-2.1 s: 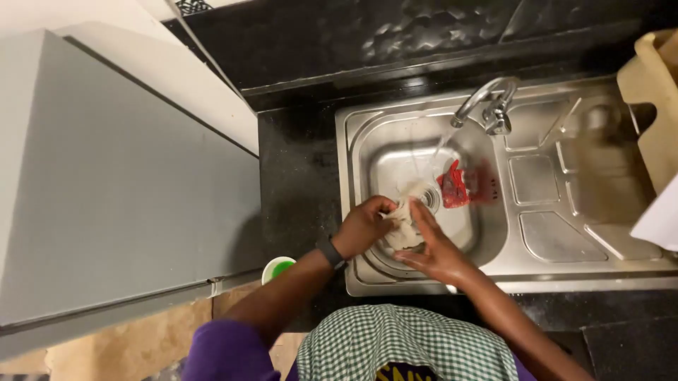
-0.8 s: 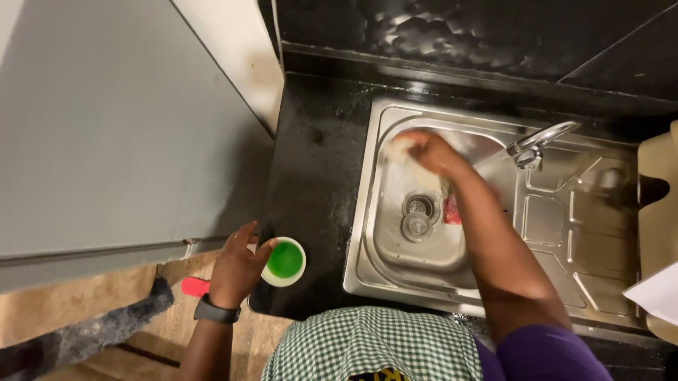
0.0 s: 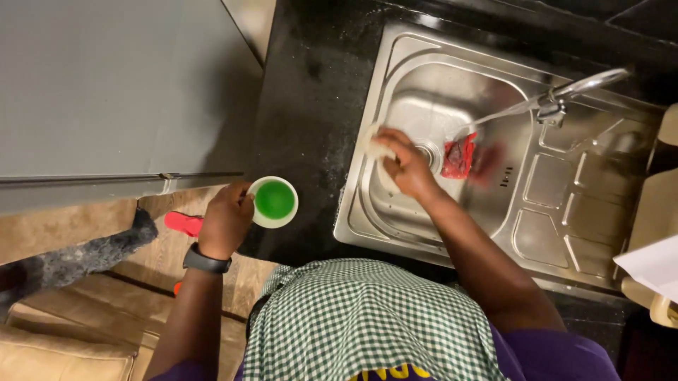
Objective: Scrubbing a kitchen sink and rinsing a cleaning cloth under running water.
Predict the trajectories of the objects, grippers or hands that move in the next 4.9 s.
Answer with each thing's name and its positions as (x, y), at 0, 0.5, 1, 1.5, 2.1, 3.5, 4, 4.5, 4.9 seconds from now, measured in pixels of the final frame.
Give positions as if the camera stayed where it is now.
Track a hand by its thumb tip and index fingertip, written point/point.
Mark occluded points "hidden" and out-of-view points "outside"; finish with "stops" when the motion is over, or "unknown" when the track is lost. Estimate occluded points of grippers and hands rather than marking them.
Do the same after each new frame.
beige cleaning cloth: (376, 144) (481, 189) (358, 230) (351, 85) (323, 225) (429, 16) (349, 15) (303, 12) (303, 212)
white cup of green soap: (272, 201) (254, 227) (234, 243) (208, 270) (216, 283) (218, 220) (208, 212) (202, 214) (244, 161)
left hand: (250, 196)/(251, 187) (233, 213)/(232, 202) (212, 229)/(213, 219) (186, 267)/(188, 254) (190, 280)/(193, 268) (191, 221)/(195, 208) (184, 213)/(189, 201) (174, 215)/(180, 202) (223, 156)/(221, 146)
right hand: (383, 161)/(373, 141) (416, 192)/(413, 187) (371, 240)/(364, 249) (347, 107)/(342, 113) (331, 254)/(318, 251) (450, 47)/(440, 17) (338, 43)/(326, 12) (306, 41)/(290, 15) (302, 242)/(296, 234)

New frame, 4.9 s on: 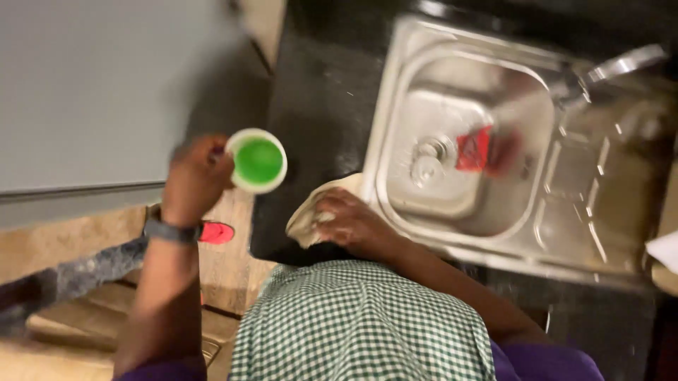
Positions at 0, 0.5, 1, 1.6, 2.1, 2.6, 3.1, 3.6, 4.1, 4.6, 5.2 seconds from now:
beige cleaning cloth: (318, 210) (412, 256) (519, 264) (443, 192) (406, 205) (389, 162) (379, 192) (411, 184) (376, 195) (369, 181) (373, 188)
white cup of green soap: (255, 161) (329, 114) (305, 118) stops
left hand: (234, 156)/(230, 146) (273, 101)/(281, 100) (205, 100)/(206, 122) (181, 230)/(181, 229) (197, 234)/(196, 232) (200, 240)/(200, 240) (200, 245)/(203, 246) (188, 245)/(182, 247) (189, 251)/(184, 253) stops
right hand: (320, 241)/(312, 233) (412, 281)/(406, 272) (535, 278)/(527, 266) (449, 209)/(449, 187) (417, 211)/(419, 176) (389, 173)/(386, 152) (391, 206)/(373, 198) (412, 207)/(407, 214) (383, 177)/(373, 187) (383, 168)/(364, 157) (374, 200)/(370, 185)

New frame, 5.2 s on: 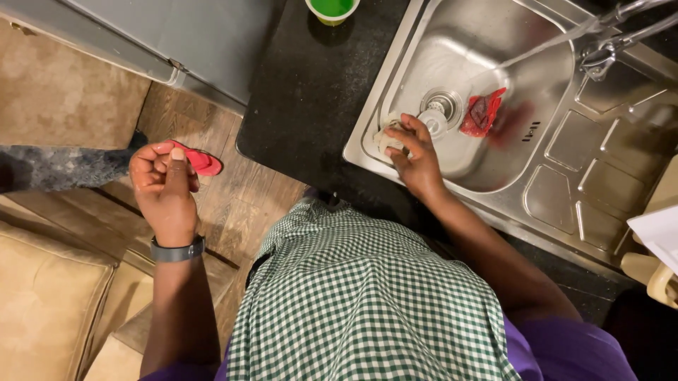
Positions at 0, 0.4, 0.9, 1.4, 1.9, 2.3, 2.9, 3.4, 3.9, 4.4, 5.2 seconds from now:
beige cleaning cloth: (391, 135) (385, 128) (391, 138) (414, 170) (428, 162) (475, 135) (439, 46) (417, 140) (437, 51) (495, 84) (513, 74)
left hand: (175, 152)/(167, 149) (182, 153)/(174, 150) (186, 157)/(173, 152) (179, 144)/(167, 143) (208, 129)/(196, 127) (219, 119)/(210, 118) (264, 143)/(265, 141) (282, 142)/(283, 142) (258, 154)/(256, 152) (237, 152)/(233, 151) (240, 157)/(237, 155)
right hand: (388, 150)/(389, 132) (380, 142)/(389, 127) (387, 167)/(382, 160) (428, 201)/(424, 209) (431, 183)/(420, 163) (467, 160)/(456, 148) (434, 48)/(445, 33) (434, 127)/(438, 124) (424, 55)/(442, 49) (491, 89)/(492, 81) (541, 76)/(541, 78)

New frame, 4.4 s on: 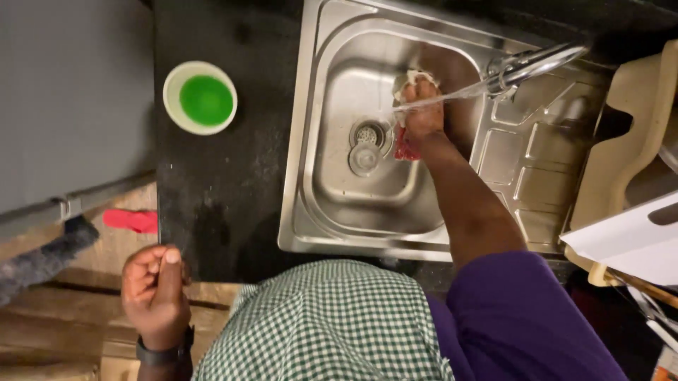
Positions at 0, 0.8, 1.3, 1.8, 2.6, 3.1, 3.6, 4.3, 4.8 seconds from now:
beige cleaning cloth: (411, 87) (423, 77) (411, 69) (366, 80) (374, 157) (343, 133) (392, 106) (412, 168) (417, 125)
red scouring pad: (406, 145) (406, 145) (406, 145) (406, 145) (412, 113) (344, 92) (361, 98) stops
round metal sink strainer: (363, 159) (363, 159) (363, 159) (363, 159) (381, 135) (367, 139) (352, 142) stops
left hand: (172, 258)/(168, 257) (177, 261)/(174, 259) (176, 260)/(171, 258) (191, 262)/(187, 259) (156, 261)/(149, 263) (167, 260)/(159, 263) (170, 260)/(163, 265) (164, 258)/(159, 265) (165, 263)/(157, 268)
right hand: (409, 93)/(408, 84) (447, 74)/(449, 75) (438, 61)/(437, 56) (348, 91)/(346, 72) (402, 157)/(409, 149) (349, 135)/(345, 128) (410, 93)/(403, 82) (447, 138)/(446, 122) (428, 158)/(428, 147)

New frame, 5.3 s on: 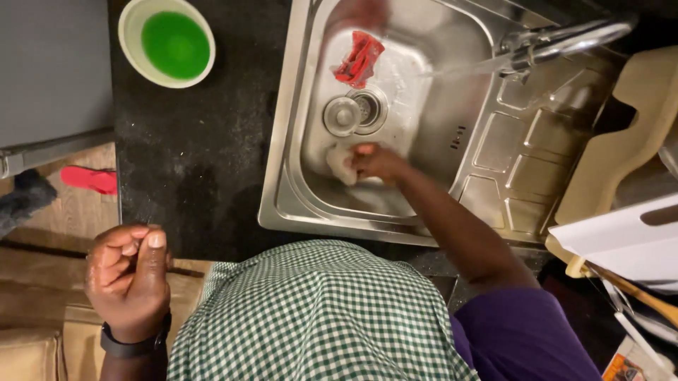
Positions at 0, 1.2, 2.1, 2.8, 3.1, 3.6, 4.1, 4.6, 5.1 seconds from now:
beige cleaning cloth: (342, 163) (417, 72) (389, 150) (419, 138) (430, 132) (426, 80) (404, 98) (429, 144) (397, 136)
left hand: (155, 237)/(145, 238) (189, 233)/(186, 231) (407, 115)/(385, 111) (447, 135)/(449, 150) (447, 130)/(450, 141) (434, 109)/(420, 109) (389, 131)/(383, 110) (437, 151)/(435, 165) (397, 161)/(393, 159)
right hand: (351, 165)/(353, 158) (435, 67)/(441, 48) (404, 180)/(395, 194) (457, 109)/(427, 94) (455, 86)/(455, 53) (428, 40)/(430, 33) (419, 75)/(417, 75) (458, 102)/(455, 81) (409, 83)/(402, 102)

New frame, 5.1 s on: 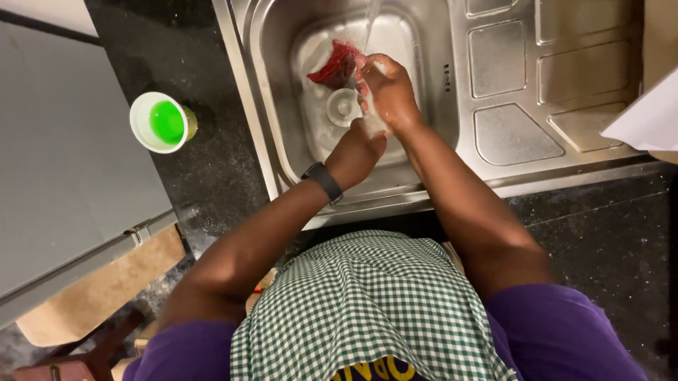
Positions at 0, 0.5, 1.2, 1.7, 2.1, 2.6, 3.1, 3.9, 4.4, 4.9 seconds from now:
beige cleaning cloth: (372, 110) (373, 104) (309, 70) (306, 69) (303, 80) (310, 85) (307, 89) (368, 66) (370, 55) (360, 43)
left hand: (383, 134)/(383, 133) (374, 135)/(362, 123) (317, 89)/(310, 100) (311, 102)/(307, 101) (315, 109)/(304, 106) (310, 120)/(307, 111) (308, 124)/(303, 114) (363, 84)/(361, 84) (369, 59)/(357, 62) (363, 50)/(347, 59)
right hand: (357, 57)/(362, 77) (368, 80)/(368, 72) (371, 25)/(372, 30) (401, 104)/(406, 109) (379, 19)/(376, 25) (396, 155)/(386, 169) (432, 206)/(404, 191) (380, 34)/(374, 56) (372, 38)/(383, 20) (395, 39)/(402, 37)

